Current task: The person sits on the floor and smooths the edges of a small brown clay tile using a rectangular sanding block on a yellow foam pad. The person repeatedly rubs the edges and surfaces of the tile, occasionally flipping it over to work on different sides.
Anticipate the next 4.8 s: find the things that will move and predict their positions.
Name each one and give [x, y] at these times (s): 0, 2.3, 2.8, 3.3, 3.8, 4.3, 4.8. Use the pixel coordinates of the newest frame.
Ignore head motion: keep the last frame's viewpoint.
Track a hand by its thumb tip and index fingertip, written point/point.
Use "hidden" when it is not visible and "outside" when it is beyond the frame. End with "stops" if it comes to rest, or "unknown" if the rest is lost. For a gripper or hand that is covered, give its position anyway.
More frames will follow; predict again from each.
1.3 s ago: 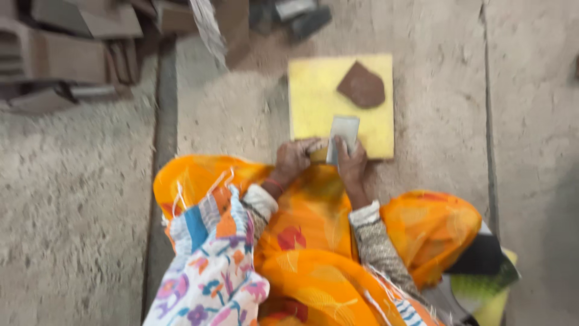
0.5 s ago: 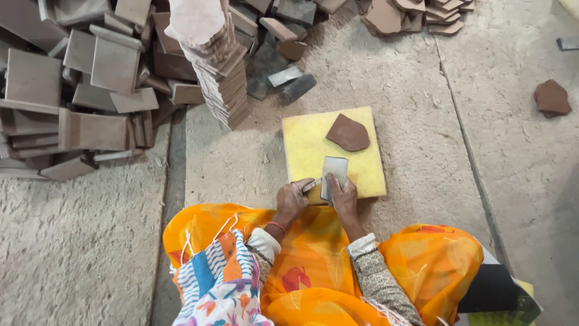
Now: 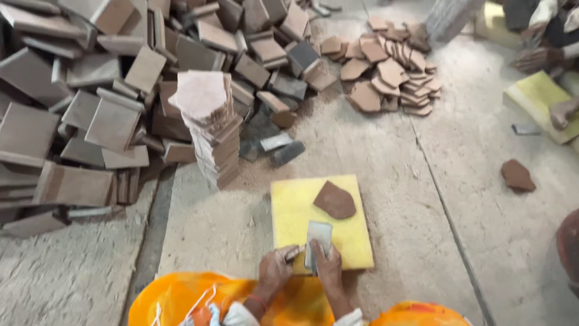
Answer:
small brown clay tile: [294, 254] hidden [297, 254] [302, 252] [307, 248] stops
grey folded sandpaper block: [318, 244] [328, 237] [319, 256] [319, 256] [322, 253] stops
right hand: [313, 241]/[314, 245] [310, 239]/[315, 235] [316, 254]/[320, 247] [313, 257]/[317, 252] [318, 254]/[319, 248] stops

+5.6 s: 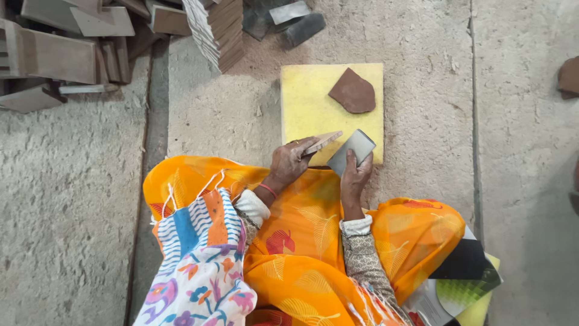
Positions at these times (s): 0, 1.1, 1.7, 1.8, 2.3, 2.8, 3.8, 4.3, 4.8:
small brown clay tile: [322, 143] [313, 152] [316, 153] [311, 159] [311, 153] [315, 159] [314, 159] [315, 161] [316, 156]
grey folded sandpaper block: [352, 152] [340, 150] [344, 142] [334, 153] [335, 150] [336, 146] [337, 157] [336, 148] [342, 142]
left hand: [313, 151]/[317, 140] [313, 156]/[316, 144] [310, 159]/[315, 150] [304, 162]/[316, 150] [307, 158]/[313, 149] [304, 163]/[318, 152] stops
right hand: [351, 151]/[358, 145] [340, 143]/[345, 136] [337, 138]/[353, 127] [332, 140]/[352, 126] [333, 142]/[348, 123] [332, 146]/[345, 128] [337, 148]/[351, 129] [335, 146]/[346, 127] [340, 142]/[354, 124]

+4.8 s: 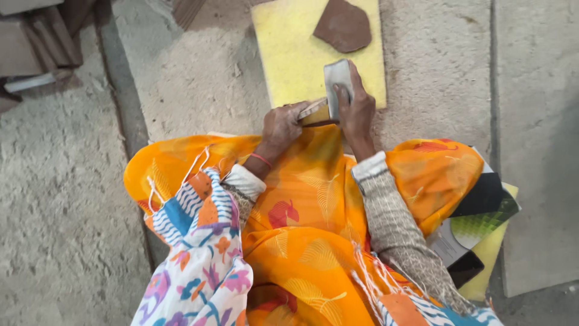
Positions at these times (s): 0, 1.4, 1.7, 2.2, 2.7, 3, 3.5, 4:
grey folded sandpaper block: [338, 89] [342, 87] [344, 85] [340, 82] [332, 87] [332, 89] [309, 89] [334, 97]
left hand: [298, 118]/[311, 102] [306, 115]/[315, 104] [305, 117]/[314, 105] [302, 116]/[312, 105] [303, 117]/[311, 105] [305, 114]/[314, 106] [311, 112]/[313, 110] [310, 107]/[316, 104]
right hand: [336, 89]/[350, 65] [341, 90]/[352, 65] [343, 89]/[354, 64] [340, 87]/[348, 61] [332, 86]/[345, 63] [328, 93]/[341, 68] [316, 91]/[315, 64] [333, 90]/[343, 62]

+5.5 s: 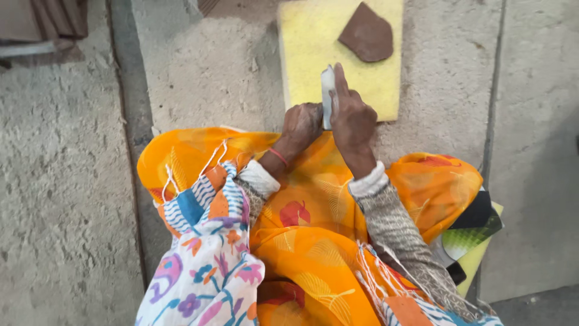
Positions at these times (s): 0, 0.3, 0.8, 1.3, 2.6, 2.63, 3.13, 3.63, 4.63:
small brown clay tile: [319, 110] [327, 106] [318, 102] [329, 106] [291, 79] [292, 79] [298, 102] [307, 98] [287, 114]
grey folded sandpaper block: [328, 96] [337, 117] [338, 110] [352, 110] [304, 90] [308, 88] [314, 79] [320, 74] [305, 93]
small white packet: hidden hidden hidden hidden [421, 250] [421, 250] [421, 250] [421, 250] [437, 163]
left hand: [324, 117]/[321, 115] [325, 111]/[325, 114] [321, 105]/[318, 107] [322, 101]/[330, 103] [278, 84]/[277, 84] [279, 84]/[278, 83] [300, 99]/[304, 100] [296, 104]/[315, 94] [282, 120]/[301, 107]
right hand: [332, 97]/[338, 70] [338, 105]/[346, 80] [340, 109]/[357, 87] [350, 122]/[358, 108] [290, 105]/[308, 75] [293, 104]/[312, 72] [311, 98]/[314, 76] [433, 232]/[447, 223] [450, 180]/[456, 164]

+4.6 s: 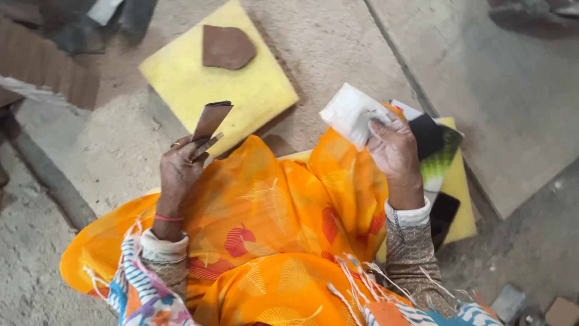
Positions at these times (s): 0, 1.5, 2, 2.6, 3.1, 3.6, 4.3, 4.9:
small brown clay tile: [207, 146] hidden [257, 85] [242, 87] [254, 91] [240, 83] [246, 86] hidden
grey folded sandpaper block: [212, 120] hidden [251, 61] [280, 72] [259, 72] [251, 72] [249, 68] [253, 90]
small white packet: [354, 114] [143, 138] outside stops
left hand: [207, 153]/[214, 134] [276, 106]/[274, 110] [264, 90]/[261, 86] [252, 90]/[253, 84] [254, 89]/[254, 82] [248, 87]/[248, 81] [250, 89]/[249, 81] [252, 93]/[250, 83]
right hand: [374, 123]/[371, 105] [114, 147]/[101, 148] [181, 66]/[159, 54] [278, 79]/[272, 61] [261, 106]/[251, 62] [259, 92]/[242, 55] [259, 92]/[237, 59] [259, 98]/[242, 62]

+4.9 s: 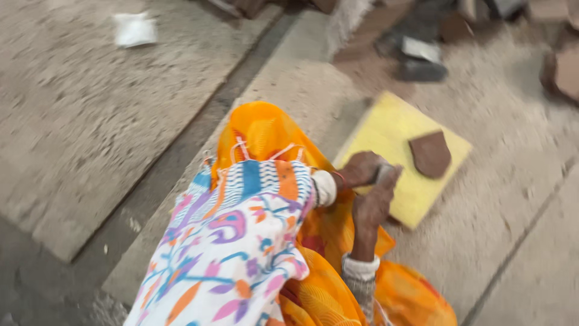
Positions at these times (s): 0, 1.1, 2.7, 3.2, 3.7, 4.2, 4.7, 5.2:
small brown clay tile: hidden [372, 177] hidden hidden hidden [335, 156] [335, 165] [320, 162]
grey folded sandpaper block: [385, 177] [393, 189] hidden hidden hidden [381, 208] [373, 160] [358, 155]
left hand: [385, 180]/[393, 175] [365, 175]/[374, 176] unknown
right hand: [379, 185]/[407, 162] [385, 186]/[390, 179] unknown

